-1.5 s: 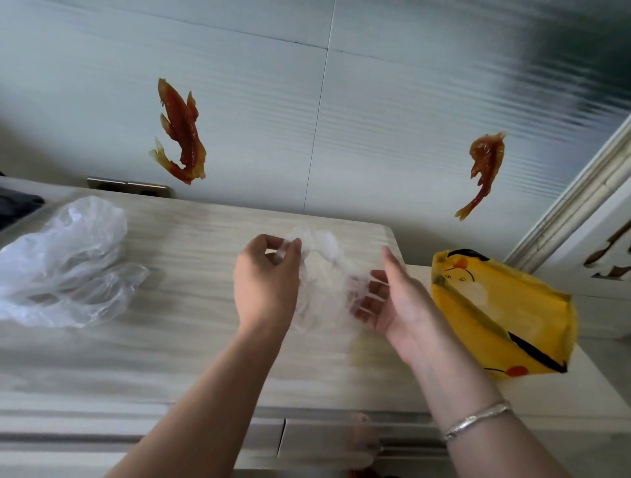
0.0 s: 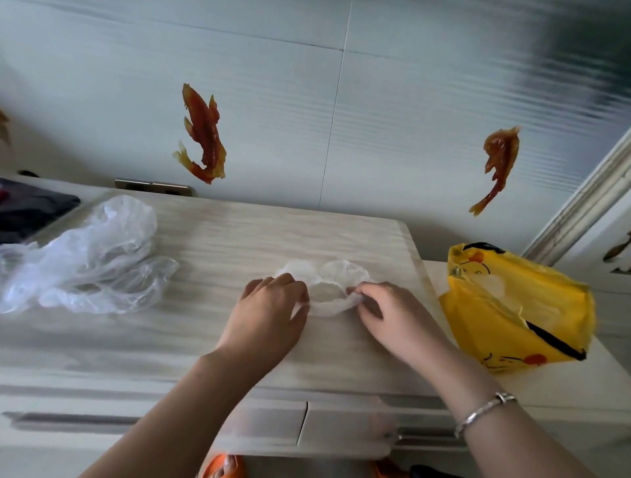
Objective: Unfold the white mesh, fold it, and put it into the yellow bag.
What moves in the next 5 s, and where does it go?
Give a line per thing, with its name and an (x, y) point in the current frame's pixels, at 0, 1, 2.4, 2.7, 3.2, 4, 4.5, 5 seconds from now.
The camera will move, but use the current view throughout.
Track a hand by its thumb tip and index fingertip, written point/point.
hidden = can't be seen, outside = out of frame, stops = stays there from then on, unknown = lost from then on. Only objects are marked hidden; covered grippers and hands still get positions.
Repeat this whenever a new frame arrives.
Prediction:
white translucent mesh: (325, 286) (323, 290) (317, 307) (350, 308) (356, 299) (342, 284) (343, 280) (339, 280)
left hand: (305, 298)/(306, 299) (297, 277)/(311, 266) (264, 295)/(284, 298) (303, 330)/(333, 323) (329, 322)/(361, 298) (333, 292)/(325, 294) (312, 303)/(344, 282) (323, 276)/(306, 290)
right hand: (355, 299)/(351, 296) (344, 275)/(354, 281) (307, 342)/(311, 307) (343, 363)/(335, 315) (368, 320)/(365, 328) (358, 290)/(351, 287) (352, 309)/(344, 280) (348, 272)/(359, 290)

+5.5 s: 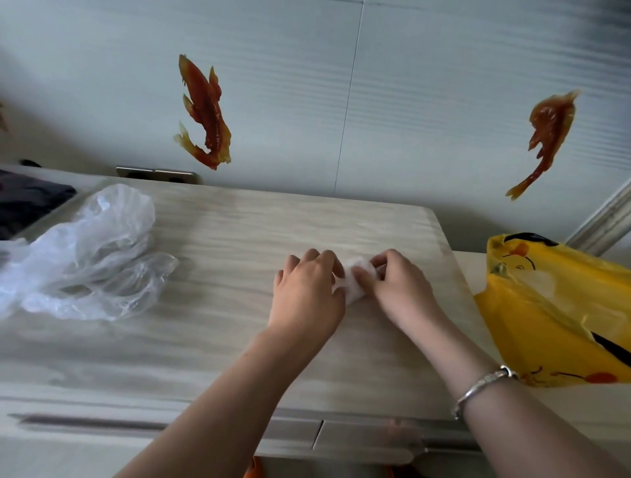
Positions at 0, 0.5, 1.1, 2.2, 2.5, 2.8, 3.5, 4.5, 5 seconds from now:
white translucent mesh: (355, 278) (366, 255) (521, 243) hidden hidden hidden hidden hidden hidden
white translucent mesh: (123, 289) (123, 289) (123, 289) (123, 289) (123, 289) (123, 289) (226, 246) (386, 263) (376, 286)
left hand: (339, 279)/(342, 264) (345, 240)/(324, 247) (486, 225)/(482, 229) (490, 247)/(488, 253) (343, 251)/(359, 246) (203, 272)/(216, 250) (187, 255)/(200, 235) (344, 253)/(330, 272) (384, 250)/(375, 259)
right hand: (352, 264)/(366, 266) (376, 249)/(382, 248) (540, 244)/(525, 245) (556, 266)/(530, 247) (413, 256)/(384, 250) (289, 277)/(261, 274) (218, 280)/(224, 247) (437, 232)/(384, 245) (405, 261)/(401, 280)

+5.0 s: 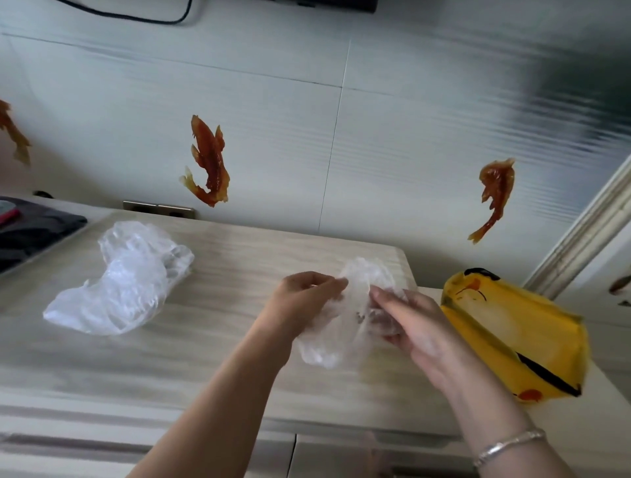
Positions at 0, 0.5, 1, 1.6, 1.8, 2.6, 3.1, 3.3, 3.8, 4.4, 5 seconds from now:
white translucent mesh: (347, 313) (354, 284) (361, 306) (341, 311) (345, 317) (329, 318) (331, 321) (326, 325) (330, 313) (317, 318) (324, 309)
left hand: (349, 280)/(343, 287) (311, 249)/(308, 287) (324, 260)/(328, 292) (287, 261)/(300, 296) (325, 285)/(311, 292) (342, 344)/(307, 286) (318, 344)/(308, 303) (334, 382)/(315, 306) (290, 315)/(289, 331) (274, 294)/(264, 307) (296, 317)/(320, 289)
right hand: (366, 289)/(362, 305) (377, 277)/(355, 282) (369, 267)/(360, 289) (370, 284)/(370, 297) (366, 288)/(365, 302) (334, 322)/(333, 284) (372, 338)/(342, 307) (350, 341)/(339, 331) (352, 310)/(347, 321) (344, 292)/(354, 303) (328, 299)/(322, 283)

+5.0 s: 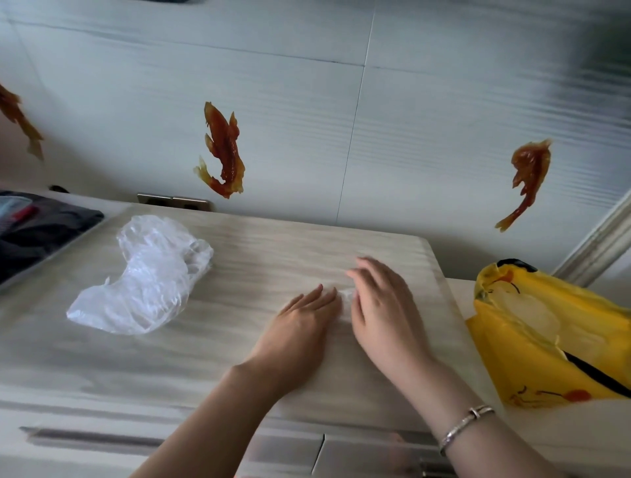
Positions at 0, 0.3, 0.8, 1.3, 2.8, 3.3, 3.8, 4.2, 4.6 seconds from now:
white translucent mesh: (345, 302) (335, 309) (337, 311) (323, 307) (358, 310) (355, 306) (357, 302) (351, 304) (347, 302)
left hand: (323, 314)/(346, 284) (332, 316)/(340, 283) (333, 317)/(337, 285) (298, 295)/(307, 278) (341, 323)/(345, 326) (338, 320)/(337, 317) (341, 330)/(353, 306) (338, 291)/(326, 314) (339, 291)/(336, 284)
right hand: (357, 294)/(349, 277) (340, 308)/(342, 278) (331, 314)/(340, 279) (339, 310)/(341, 275) (372, 304)/(389, 305) (368, 329)/(360, 313) (368, 319)/(365, 317) (356, 285)/(360, 300) (349, 284)/(361, 284)

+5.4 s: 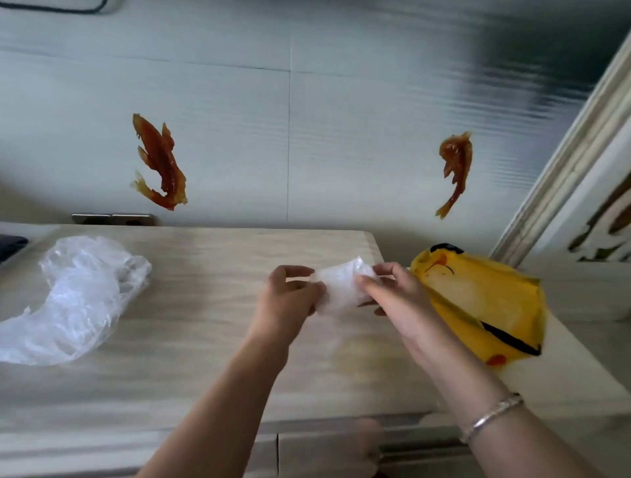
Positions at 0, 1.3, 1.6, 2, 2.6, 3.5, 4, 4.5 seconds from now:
white translucent mesh: (41, 335) (41, 335) (41, 335) (41, 335) (16, 330) (326, 271) (330, 285) (352, 286)
left hand: (318, 286)/(312, 275) (431, 276)/(433, 274) (361, 281)/(372, 276) (149, 310)/(165, 291) (101, 289)/(105, 261) (327, 259)/(329, 272) (318, 267)/(321, 265) (286, 249)/(286, 248)
right hand: (355, 273)/(362, 272) (453, 280)/(458, 270) (408, 275)/(401, 268) (223, 311)/(215, 305) (199, 312)/(178, 307) (337, 259)/(330, 265) (337, 276)/(333, 276) (366, 252)/(366, 254)

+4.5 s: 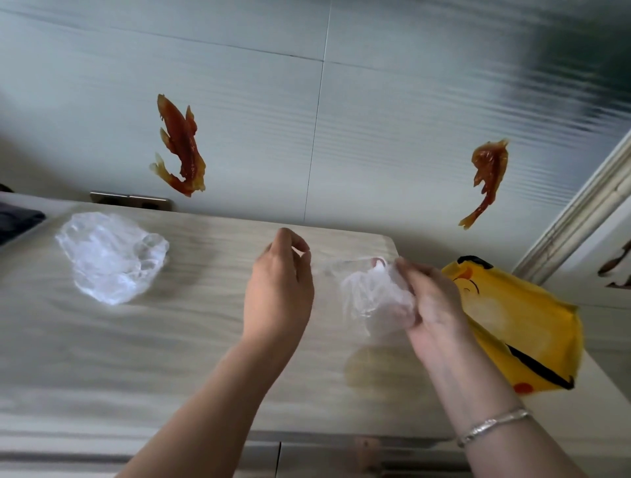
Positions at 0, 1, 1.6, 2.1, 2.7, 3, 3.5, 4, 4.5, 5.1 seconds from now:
white translucent mesh: (373, 296) (335, 323) (337, 323) (335, 317) (336, 302) (331, 307) (337, 303) (328, 308) (316, 313) (328, 309)
left hand: (305, 249)/(305, 248) (300, 279)/(285, 267) (340, 349)/(322, 277) (302, 335)/(319, 300) (299, 289)/(296, 309) (300, 283)/(291, 289) (326, 310)/(335, 293) (327, 324)/(319, 278) (275, 301)/(288, 302) (274, 352)/(310, 311)
right hand: (389, 260)/(388, 261) (356, 281)/(368, 274) (352, 352)/(355, 292) (358, 366)/(337, 312) (369, 287)/(365, 311) (358, 287)/(366, 294) (357, 303)/(342, 277) (332, 323)/(340, 281) (326, 339)/(324, 297) (335, 365)/(316, 331)

